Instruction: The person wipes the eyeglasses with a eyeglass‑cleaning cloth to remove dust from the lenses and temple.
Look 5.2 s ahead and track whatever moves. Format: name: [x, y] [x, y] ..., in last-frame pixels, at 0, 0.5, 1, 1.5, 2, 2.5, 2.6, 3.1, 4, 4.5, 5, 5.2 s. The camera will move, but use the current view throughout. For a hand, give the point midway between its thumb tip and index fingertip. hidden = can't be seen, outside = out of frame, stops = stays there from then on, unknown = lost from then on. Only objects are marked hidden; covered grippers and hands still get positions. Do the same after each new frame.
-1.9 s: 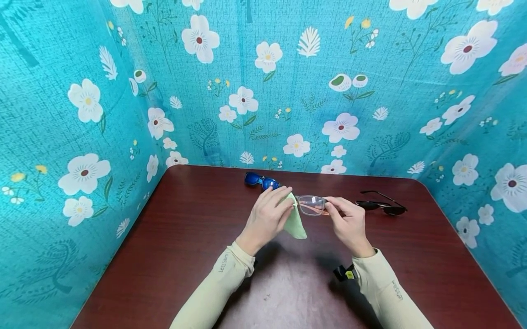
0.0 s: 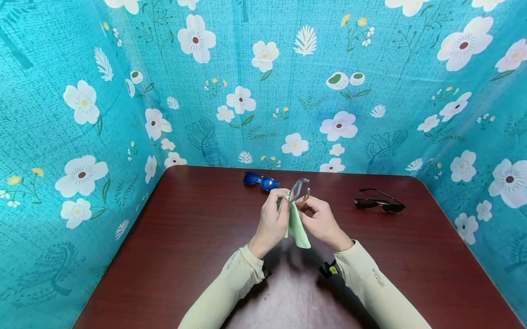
clear eyeglasses with orange temples: [295, 196] [294, 194] [292, 191] [298, 203] [300, 207] [302, 210] [302, 211] [299, 211] [300, 208] [302, 210] [300, 211] [298, 215]
light green cleaning cloth: [296, 224] [296, 223] [293, 216] [273, 199] [272, 220] [274, 226] [272, 227] [272, 228] [274, 224] [264, 216] [266, 203] [267, 205]
left hand: [293, 198] [291, 197] [286, 198] [277, 189] [283, 199] [286, 209] [285, 210] [279, 209] [275, 201] [269, 195] [260, 184] [265, 186]
right hand: [297, 208] [297, 208] [308, 203] [319, 207] [323, 207] [325, 209] [325, 211] [324, 211] [332, 201] [334, 204] [331, 205] [327, 205]

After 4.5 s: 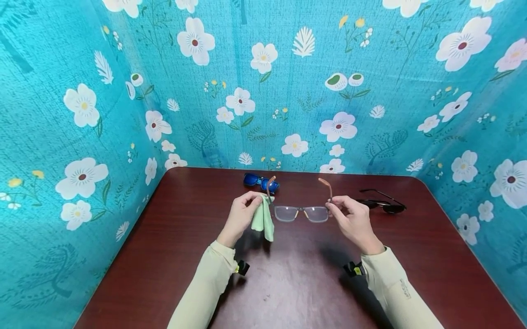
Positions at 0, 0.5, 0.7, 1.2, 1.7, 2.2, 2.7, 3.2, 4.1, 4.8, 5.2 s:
clear eyeglasses with orange temples: [301, 211] [299, 212] [297, 216] [296, 217] [298, 223] [299, 230] [299, 226] [298, 232] [302, 214] [304, 211] [307, 216]
light green cleaning cloth: [263, 218] [265, 204] [267, 206] [275, 215] [262, 209] [253, 201] [265, 210] [255, 203] [241, 192] [291, 217] [292, 222]
left hand: [268, 196] [259, 185] [264, 187] [277, 203] [258, 190] [251, 182] [266, 189] [254, 183] [244, 178] [300, 203] [302, 200]
right hand: [333, 205] [330, 206] [326, 206] [324, 205] [323, 209] [323, 214] [324, 209] [322, 216] [324, 205] [312, 209] [310, 211]

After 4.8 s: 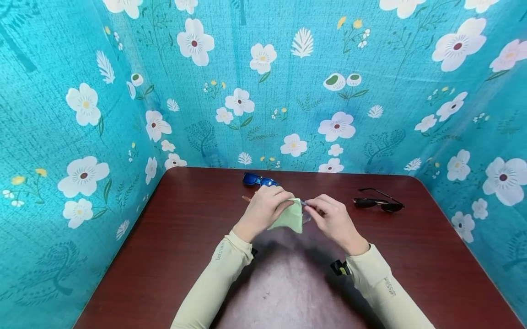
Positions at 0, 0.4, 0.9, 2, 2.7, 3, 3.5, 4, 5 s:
light green cleaning cloth: [290, 216] [291, 221] [297, 216] [288, 211] [283, 211] [280, 211] [265, 204] [258, 211] [282, 204]
left hand: [299, 202] [300, 199] [304, 206] [294, 201] [289, 200] [285, 200] [269, 191] [259, 197] [287, 207]
right hand: [310, 208] [309, 210] [312, 210] [319, 204] [320, 209] [322, 208] [328, 204] [336, 199] [325, 201]

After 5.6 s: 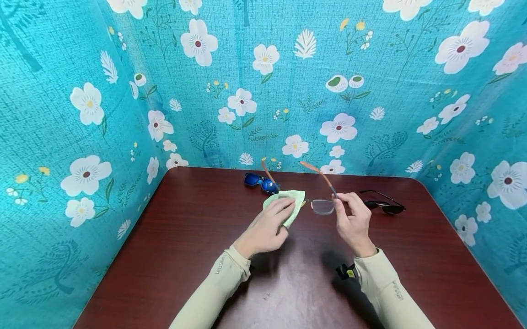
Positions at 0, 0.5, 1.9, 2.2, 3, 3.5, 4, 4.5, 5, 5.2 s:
light green cleaning cloth: [288, 204] [290, 206] [294, 221] [289, 217] [292, 219] [285, 223] [299, 217] [307, 221] stops
left hand: [296, 213] [297, 210] [300, 213] [296, 209] [299, 211] [292, 211] [305, 211] [312, 215] [312, 214] [316, 218]
right hand: [338, 197] [334, 200] [345, 199] [346, 198] [344, 198] [347, 196] [335, 198] [325, 201] stops

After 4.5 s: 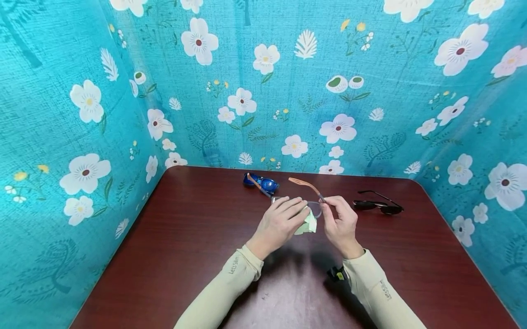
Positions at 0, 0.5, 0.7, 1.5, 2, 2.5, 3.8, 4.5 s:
light green cleaning cloth: [307, 221] [308, 220] [310, 219] [312, 226] [309, 226] [314, 227] [317, 227] [319, 226]
left hand: [312, 215] [312, 214] [316, 218] [319, 224] [317, 220] [321, 222] [325, 219] [329, 220]

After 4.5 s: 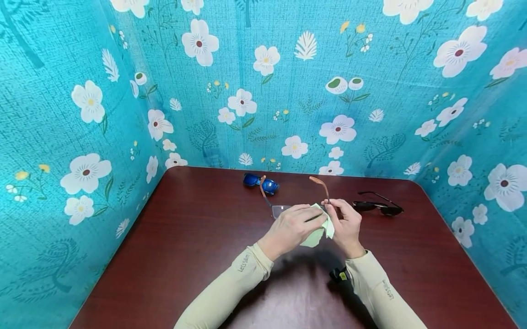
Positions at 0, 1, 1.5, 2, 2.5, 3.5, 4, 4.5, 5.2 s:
clear eyeglasses with orange temples: [299, 208] [318, 203] [333, 204] [333, 203] [331, 199] [330, 196] stops
light green cleaning cloth: [319, 227] [279, 226] [259, 222] [253, 218] [253, 223] [255, 226] [244, 210] stops
left hand: [329, 220] [290, 213] [267, 206] [257, 202] [258, 205] [261, 208] [244, 194] [241, 193] [239, 194]
right hand: [330, 202] [345, 200] [344, 204] [331, 211] [318, 209] [315, 198] [292, 196] [283, 188] [278, 190]

